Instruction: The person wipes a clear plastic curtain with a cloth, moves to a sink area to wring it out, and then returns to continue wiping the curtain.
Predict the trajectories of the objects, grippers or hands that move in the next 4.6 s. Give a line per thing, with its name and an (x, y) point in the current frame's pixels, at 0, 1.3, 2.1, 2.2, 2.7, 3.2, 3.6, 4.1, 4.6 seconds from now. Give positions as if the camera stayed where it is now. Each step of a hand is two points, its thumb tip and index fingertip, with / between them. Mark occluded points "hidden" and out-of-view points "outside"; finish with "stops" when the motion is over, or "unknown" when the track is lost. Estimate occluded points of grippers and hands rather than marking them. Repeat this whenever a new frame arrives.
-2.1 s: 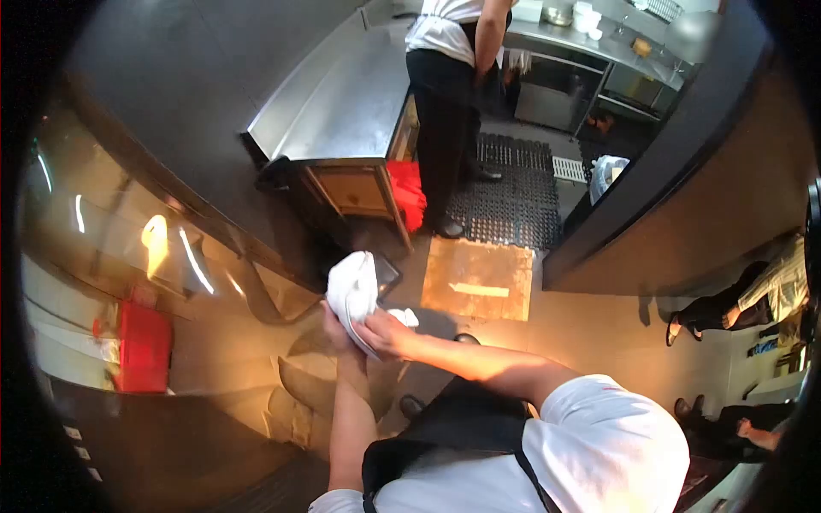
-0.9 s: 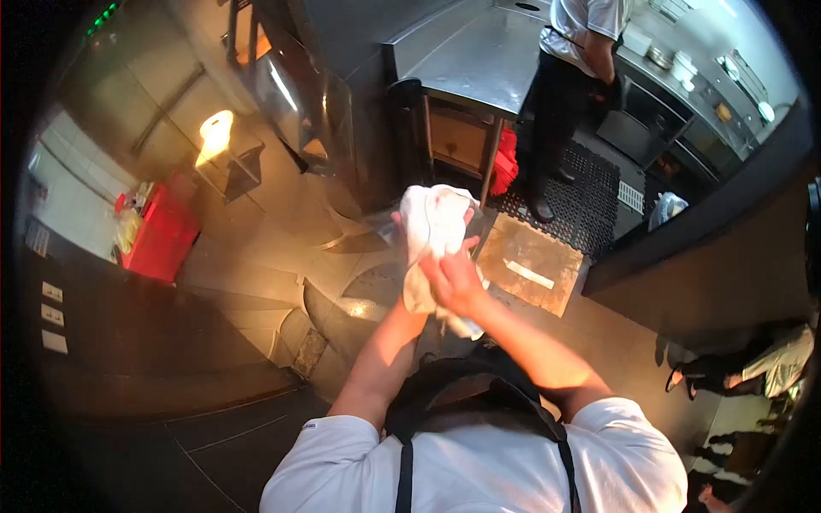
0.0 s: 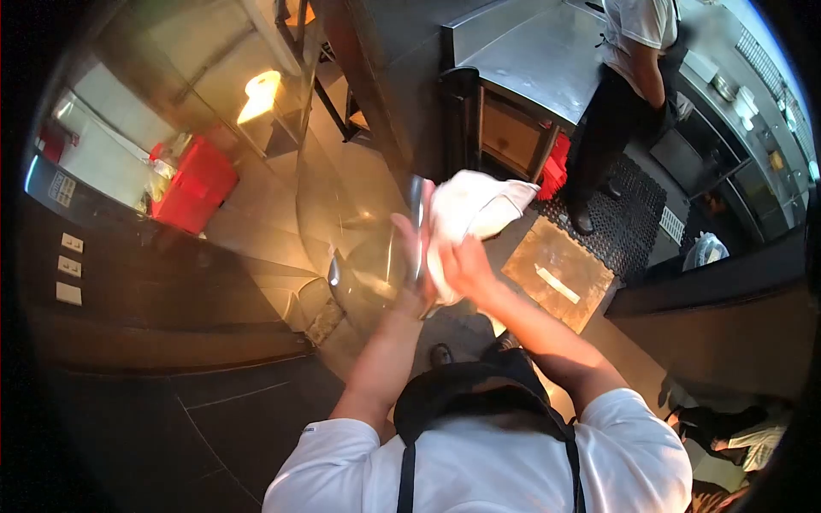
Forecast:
white cloth: (468, 215) (411, 266) (360, 268) (382, 261) (416, 196) (393, 216) (404, 218) (383, 102) (331, 159)
clear plastic curtain strip: (353, 218) (327, 228) (328, 183) (309, 203) (326, 191) (326, 140) (330, 142) (289, 129) (271, 91)
left hand: (398, 219)/(416, 193) (344, 262)/(381, 231) (324, 249)/(360, 213) (306, 249)/(351, 206) (349, 237)/(395, 201) (360, 193)/(381, 171) (337, 195)/(382, 155) (317, 172)/(367, 124) (249, 148)/(309, 92)
right hand: (437, 251)/(437, 235) (398, 299)/(394, 275) (356, 300)/(351, 271) (366, 276)/(364, 250) (379, 236)/(378, 218) (383, 235)/(373, 215) (395, 233)/(380, 208) (364, 155)/(359, 139) (323, 185)/(305, 163)

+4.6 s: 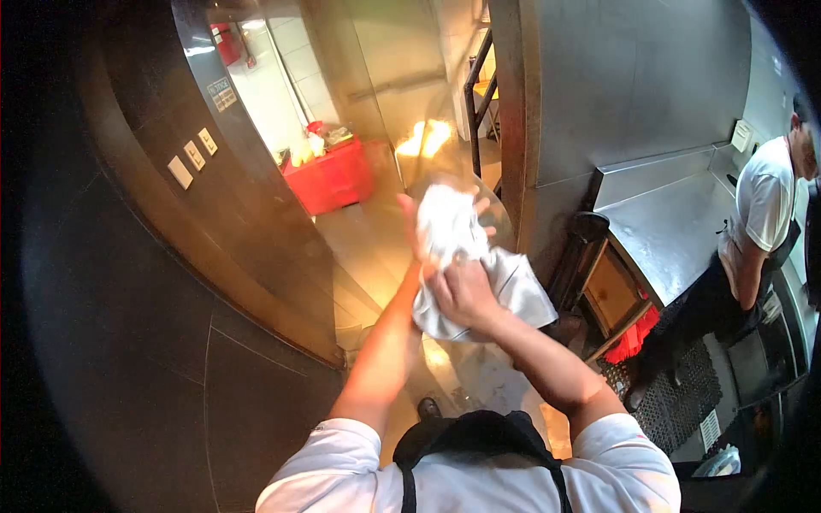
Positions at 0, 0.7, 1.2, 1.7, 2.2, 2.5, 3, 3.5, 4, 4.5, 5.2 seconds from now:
white cloth: (462, 250) (465, 212) (536, 229) (533, 390) (583, 421) (582, 417) (534, 358) (515, 343) (525, 333) (529, 327) (547, 153)
clear plastic curtain strip: (443, 167) (460, 137) (483, 202) (482, 254) (496, 213) (489, 221) (489, 221) (489, 221) hidden hidden hidden
clear plastic curtain strip: hidden hidden hidden hidden hidden hidden hidden hidden (383, 180) (408, 162) (406, 149)
left hand: (409, 206)/(471, 189) (434, 188)/(471, 174) (466, 246)/(478, 190) (510, 243)/(511, 230) (529, 281)/(519, 251) (510, 371)/(499, 348) (509, 361)/(515, 367) (496, 326)/(503, 327) (480, 244)/(481, 237) (389, 128)/(361, 130) (368, 160)/(419, 146)
right hand: (446, 265)/(442, 241) (436, 236)/(440, 220) (510, 171)/(508, 178) (524, 377)/(522, 377) (601, 404)/(588, 405) (621, 402)/(603, 396) (560, 345)/(545, 340) (534, 325)/(548, 313) (547, 315)/(524, 312) (564, 323)/(542, 307) (554, 164)/(562, 145)

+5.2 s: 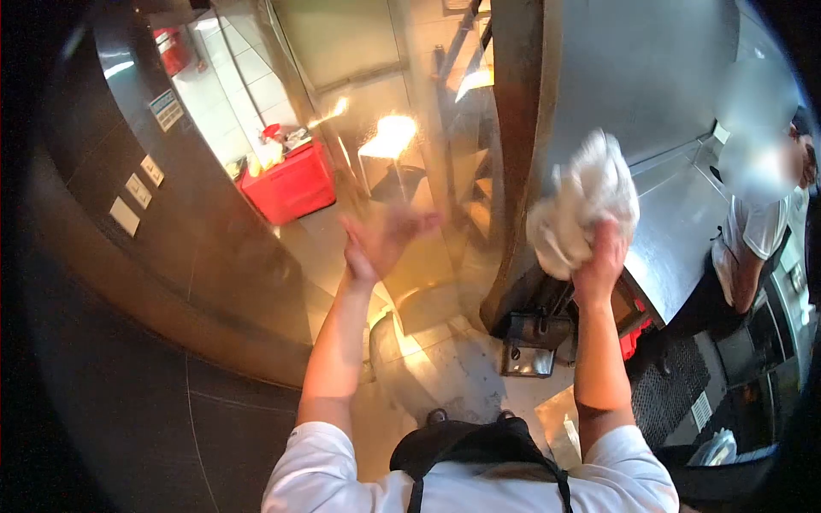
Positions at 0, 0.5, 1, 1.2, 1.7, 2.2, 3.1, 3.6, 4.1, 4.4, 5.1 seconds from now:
white cloth: (584, 205) (422, 129) (430, 278) (451, 191) (435, 310) (529, 267) (489, 403) (537, 464) (543, 486) (535, 478) (562, 503)
clear plastic curtain strip: (398, 205) (408, 213) (417, 213) (419, 206) (444, 229) (445, 259) (473, 328) (564, 431) (563, 429) (541, 416) (546, 434)
left hand: (343, 219)/(410, 190) (336, 224)/(418, 153) (353, 224)/(425, 169) (388, 235)/(451, 193) (409, 252)/(489, 232) (428, 271)/(511, 255) (469, 367)/(536, 354) (521, 439)/(584, 402) (526, 452)/(580, 415) (504, 465)/(557, 434) (509, 491)/(556, 461)
right hand: (597, 225)/(598, 192) (414, 210)/(409, 148) (432, 286)/(429, 253) (444, 242)/(451, 207) (445, 315)/(448, 286) (491, 296)/(509, 272) (465, 420)/(492, 402) (505, 482)/(543, 466) (517, 505)/(547, 487) (509, 498)/(540, 478) outside/(566, 500)

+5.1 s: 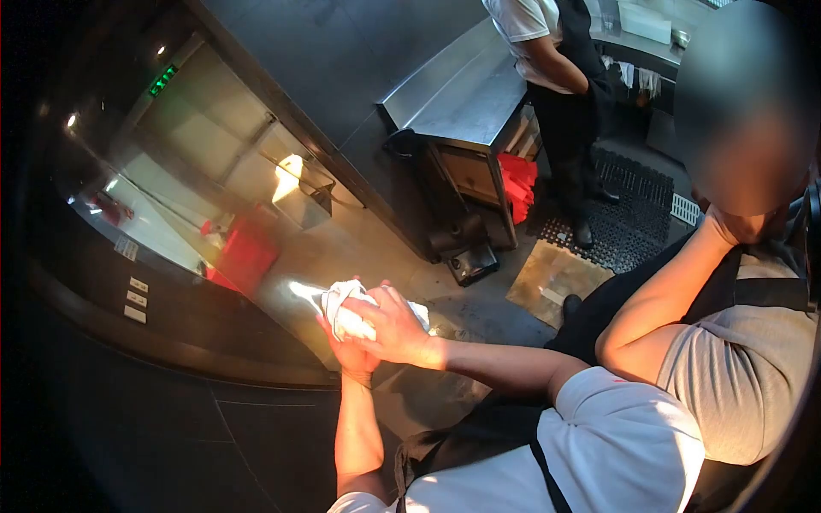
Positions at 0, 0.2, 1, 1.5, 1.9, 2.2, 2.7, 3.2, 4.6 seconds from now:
white cloth: (355, 310) (355, 311) (363, 337) (363, 338) (364, 341) (366, 341) (366, 335) (336, 232) (444, 318)
clear plastic curtain strip: (276, 256) (275, 258) (302, 277) (302, 277) (300, 277) (306, 274) (306, 280) (303, 316) (303, 316)
left hand: (318, 314)/(346, 285) (320, 314)/(346, 286) (331, 319)/(360, 284) (338, 319)/(356, 285) (341, 319)/(360, 285) (327, 324)/(362, 284) (324, 331)/(362, 290) (288, 359)/(341, 315) (317, 370)/(336, 341)
right hand: (354, 338)/(347, 304) (353, 337)/(348, 303) (358, 370)/(348, 339) (357, 370)/(347, 336) (360, 382)/(349, 341) (361, 385)/(350, 350) (359, 367)/(348, 339) (339, 181)/(309, 197) (438, 327)/(439, 308)

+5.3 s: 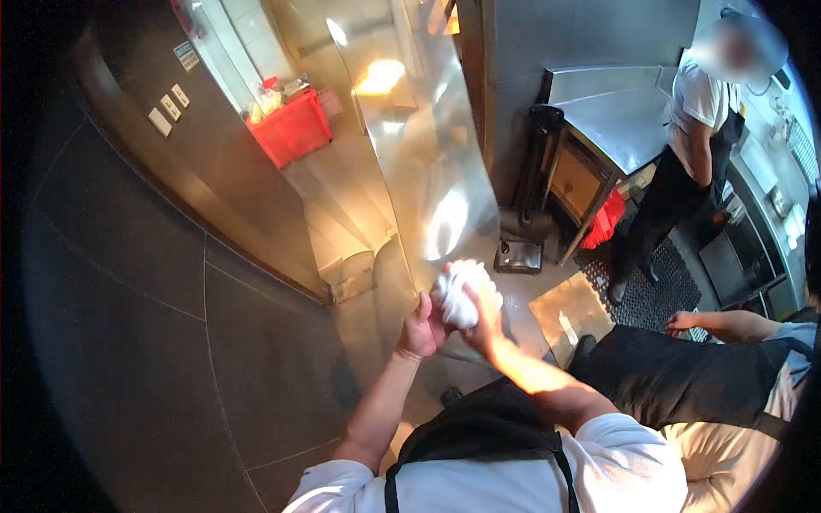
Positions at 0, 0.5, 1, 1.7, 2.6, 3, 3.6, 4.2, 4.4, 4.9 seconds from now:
white cloth: (462, 292) (460, 160) (481, 136) (478, 238) (483, 248) (503, 264) (492, 251) (528, 215) (515, 238) (576, 204)
clear plastic curtain strip: (430, 199) (439, 134) (445, 135) (456, 157) (456, 162) (466, 173) (454, 194) (480, 177) (517, 174) (524, 149)
left hand: (414, 292)/(451, 269) (424, 221)/(466, 198) (425, 184)/(456, 176) (471, 235)/(507, 247) (442, 214)/(499, 197) (462, 199)/(525, 192) (469, 223)/(508, 211) (490, 189)/(535, 190) (524, 181)/(560, 177) (549, 169)/(586, 176)
right hand: (460, 303)/(458, 280) (451, 187)/(463, 152) (477, 157)/(472, 150) (473, 257)/(495, 241) (492, 259)/(499, 231) (504, 271)/(527, 242) (483, 276)/(503, 250) (513, 233)/(527, 207) (517, 259)/(523, 228) (572, 219)/(578, 198)

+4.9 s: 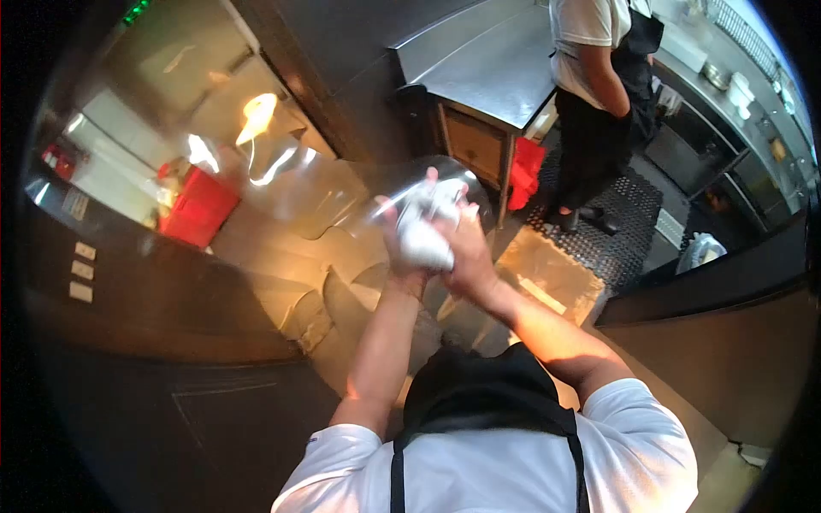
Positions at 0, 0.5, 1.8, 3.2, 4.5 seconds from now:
white cloth: (428, 227) (430, 169) (521, 153) (540, 260) (528, 263)
clear plastic curtain strip: (340, 192) (330, 181) (442, 164) (425, 210) (416, 224)
left hand: (377, 201)/(437, 178) (371, 195)/(414, 166) (490, 199)/(490, 157) (472, 218)/(484, 172) (456, 245)/(473, 197)
right hand: (433, 245)/(426, 221) (432, 200)/(425, 176) (521, 192)/(510, 163) (547, 265)/(537, 225) (532, 276)/(522, 237)

